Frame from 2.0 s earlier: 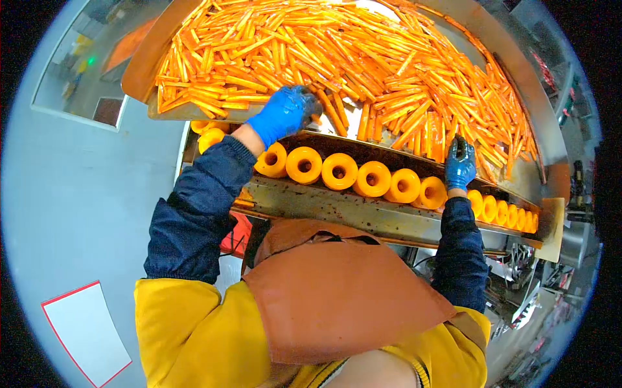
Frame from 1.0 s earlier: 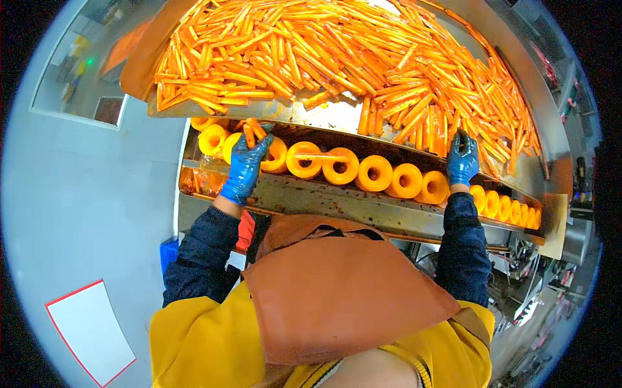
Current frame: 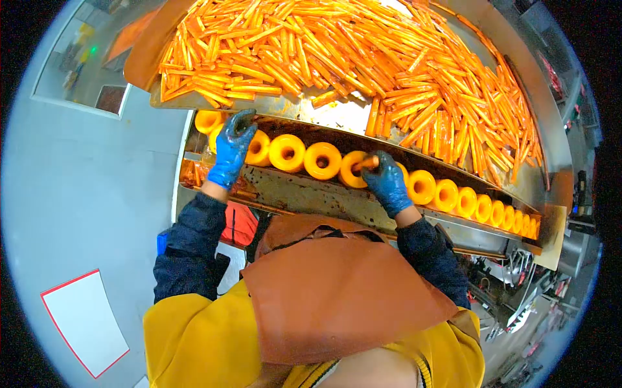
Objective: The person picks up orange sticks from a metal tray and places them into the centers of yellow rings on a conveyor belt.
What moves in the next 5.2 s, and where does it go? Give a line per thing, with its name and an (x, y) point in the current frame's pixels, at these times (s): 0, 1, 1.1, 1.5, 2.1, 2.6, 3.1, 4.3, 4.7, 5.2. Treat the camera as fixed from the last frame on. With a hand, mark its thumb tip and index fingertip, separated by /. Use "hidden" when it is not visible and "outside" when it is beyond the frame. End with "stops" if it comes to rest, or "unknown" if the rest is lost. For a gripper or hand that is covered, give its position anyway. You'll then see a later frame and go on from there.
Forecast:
bunch of orange sticks: hidden hidden hidden (402, 84) (474, 107) (442, 171) (408, 186) (375, 172) (357, 164) hidden
large pile of orange sticks: (348, 58) (340, 50) (343, 53) (353, 58) (376, 71) stops
left hand: (255, 128)/(251, 111) (282, 90)/(282, 56) (241, 94)/(232, 54) (281, 79)/(263, 46) (296, 85)/(298, 60) (335, 104)/(334, 82) (402, 199)/(395, 194) (370, 189)/(367, 186) (361, 185)/(358, 186) (338, 114)/(338, 105)
right hand: (365, 167)/(372, 160) (417, 115)/(406, 87) (429, 124)/(419, 91) (409, 108)/(399, 85) (473, 98)/(475, 97) (444, 165)/(446, 159) (415, 178)/(411, 170) (392, 176)/(392, 168) (391, 175)/(399, 160) (396, 170)/(399, 160)

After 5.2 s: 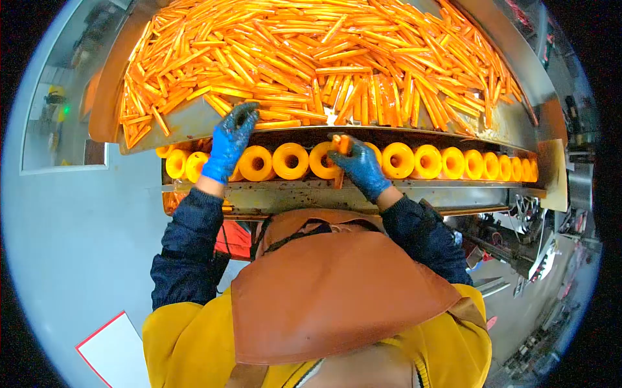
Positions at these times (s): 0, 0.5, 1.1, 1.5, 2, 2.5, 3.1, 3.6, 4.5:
few orange sticks: hidden (343, 103) (318, 138) hidden hidden hidden hidden hidden hidden
bunch of orange sticks: (377, 101) (377, 101) (377, 101) (377, 101) (395, 89) (343, 140) (349, 141) (344, 151) (317, 145)
left hand: (256, 118)/(256, 108) (247, 104)/(245, 97) stops
right hand: (334, 151)/(336, 140) (323, 145)/(316, 129) (311, 144)/(310, 131) (364, 96)/(391, 77) (384, 78)/(391, 72) (331, 144)/(336, 132) (341, 146)/(341, 132) (337, 156)/(343, 141) (299, 140)/(296, 132)

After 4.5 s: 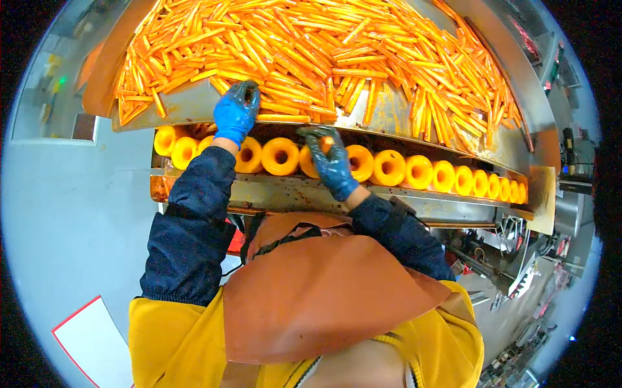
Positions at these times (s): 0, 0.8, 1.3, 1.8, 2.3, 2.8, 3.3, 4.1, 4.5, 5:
bunch of orange sticks: (290, 105) (283, 88) (377, 95) (360, 144) (378, 154) (388, 157) (419, 157) (380, 165) hidden hidden
few orange sticks: hidden hidden hidden hidden (332, 157) (321, 165) (341, 137) (287, 152) hidden hidden
bunch of orange sticks: hidden hidden hidden hidden hidden hidden hidden (430, 119) (430, 119) (425, 101)
small bunch of orange sticks: hidden hidden hidden hidden hidden hidden hidden (288, 100) (288, 100) (332, 76)
left hand: (256, 90)/(252, 84) (253, 85)/(244, 73) (257, 86)/(250, 79) (292, 117)/(283, 89) (325, 177)/(324, 156) (308, 172)/(312, 158) (360, 145)/(363, 136) (301, 152)/(302, 144) (278, 123)/(276, 99) (329, 89)/(332, 87)
right hand: (310, 137)/(308, 129) (282, 101)/(281, 76) (371, 88)/(366, 80) (345, 142)/(347, 134) (358, 160)/(359, 150) (385, 167)/(393, 160) (398, 166)/(399, 162) (357, 157)/(353, 150) (387, 143)/(394, 132) (418, 102)/(425, 106)

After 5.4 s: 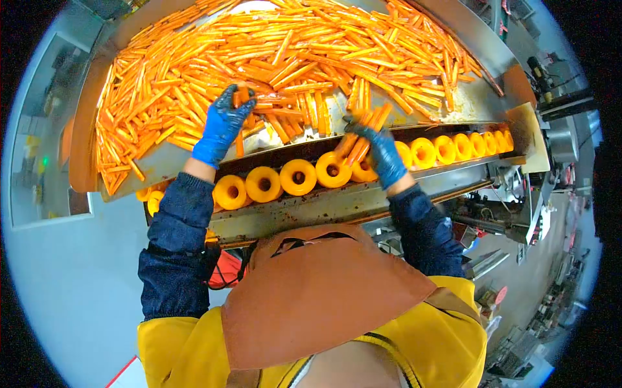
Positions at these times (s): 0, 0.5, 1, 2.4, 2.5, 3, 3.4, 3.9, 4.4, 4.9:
bunch of orange sticks: (363, 134) (348, 166) (302, 166) hidden hidden hidden hidden hidden hidden hidden
small bunch of orange sticks: (241, 112) (242, 187) (204, 190) hidden hidden hidden hidden hidden hidden hidden
bunch of orange sticks: hidden hidden hidden (189, 133) (192, 128) (200, 111) (178, 117) (152, 172) (154, 197) (171, 198)
small bunch of orange sticks: hidden hidden hidden (256, 109) (258, 110) (262, 100) (302, 109) (239, 170) (228, 192) (199, 184)
left hand: (252, 103)/(247, 92) (249, 176)/(247, 169) (202, 170)/(200, 162) (200, 132)/(203, 108) (199, 125)/(210, 101) (207, 114)/(213, 106) (188, 109)/(175, 104) (150, 164)/(155, 155) (158, 194)/(159, 187) (182, 203)/(182, 194)
right hand: (359, 128)/(349, 123) (330, 168)/(331, 163) (288, 164)/(287, 153) (268, 123)/(271, 94) (273, 120)/(274, 92) (274, 104)/(275, 93) (289, 101)/(292, 100) (230, 175)/(231, 166) (229, 198)/(232, 182) (197, 187)/(198, 178)

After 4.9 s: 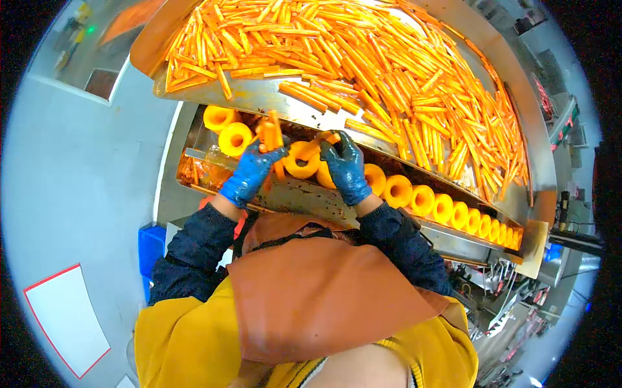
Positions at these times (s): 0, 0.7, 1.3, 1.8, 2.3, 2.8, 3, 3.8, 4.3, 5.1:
bunch of orange sticks: (272, 139) (250, 140) (254, 141) (269, 141) (245, 142) hidden hidden hidden hidden hidden
small bunch of orange sticks: (319, 145) (296, 158) (292, 156) hidden hidden hidden hidden hidden hidden hidden
single orange stick: hidden hidden hidden hidden (297, 192) (295, 205) (291, 195) hidden hidden hidden
bunch of long orange sticks: (313, 96) (313, 96) (313, 96) (313, 96) (313, 96) (313, 96) (313, 96) (313, 96) (333, 99) (223, 140)
bunch of orange sticks: hidden hidden hidden hidden hidden (370, 128) (370, 128) (370, 115) (378, 114) (325, 147)
left hand: (286, 151)/(285, 142) (264, 149)/(264, 139) (267, 149)/(269, 141) (279, 147)/(282, 136) (255, 142)/(255, 126) (284, 211)/(285, 201) (288, 191)/(283, 176) (303, 135)/(301, 113) (331, 96)/(335, 93) (215, 130)/(219, 121)
right hand: (318, 147)/(318, 138) (300, 159)/(305, 138) (302, 155)/(301, 141) (313, 170)/(311, 162) (307, 207)/(302, 202) (309, 210)/(308, 204) (295, 202)/(292, 190) (370, 120)/(375, 107) (379, 123)/(384, 114) (317, 147)/(317, 144)

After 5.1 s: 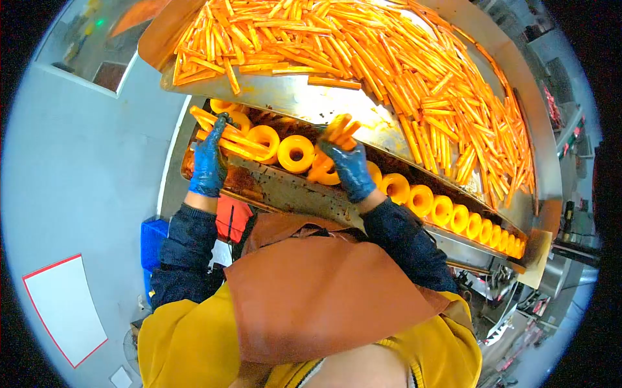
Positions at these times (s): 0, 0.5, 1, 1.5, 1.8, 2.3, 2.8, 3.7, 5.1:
bunch of long orange sticks: (229, 135) (213, 139) (199, 141) (211, 130) (213, 132) (218, 125) (199, 119) hidden hidden
bunch of orange sticks: (332, 145) (302, 132) (276, 130) hidden hidden hidden hidden hidden hidden
large pile of orange sticks: (387, 58) (387, 58) (387, 58) (387, 58) (387, 58) (387, 58) (387, 58) (335, 24) (381, 72)
left hand: (221, 124)/(226, 115) (201, 132)/(203, 125) (192, 137)/(193, 129) (211, 122)/(214, 113) (215, 125)/(217, 114) (213, 113)/(213, 100) (190, 102)/(193, 111) (227, 42)/(200, 31) (358, 19)/(364, 4)
right hand: (324, 145)/(324, 143) (287, 135)/(294, 135) (262, 134)/(269, 121) (340, 141)/(339, 130) (434, 150)/(434, 141) (460, 161)/(461, 153) (461, 158)/(463, 150) (455, 157)/(459, 156) (455, 156)/(456, 153)

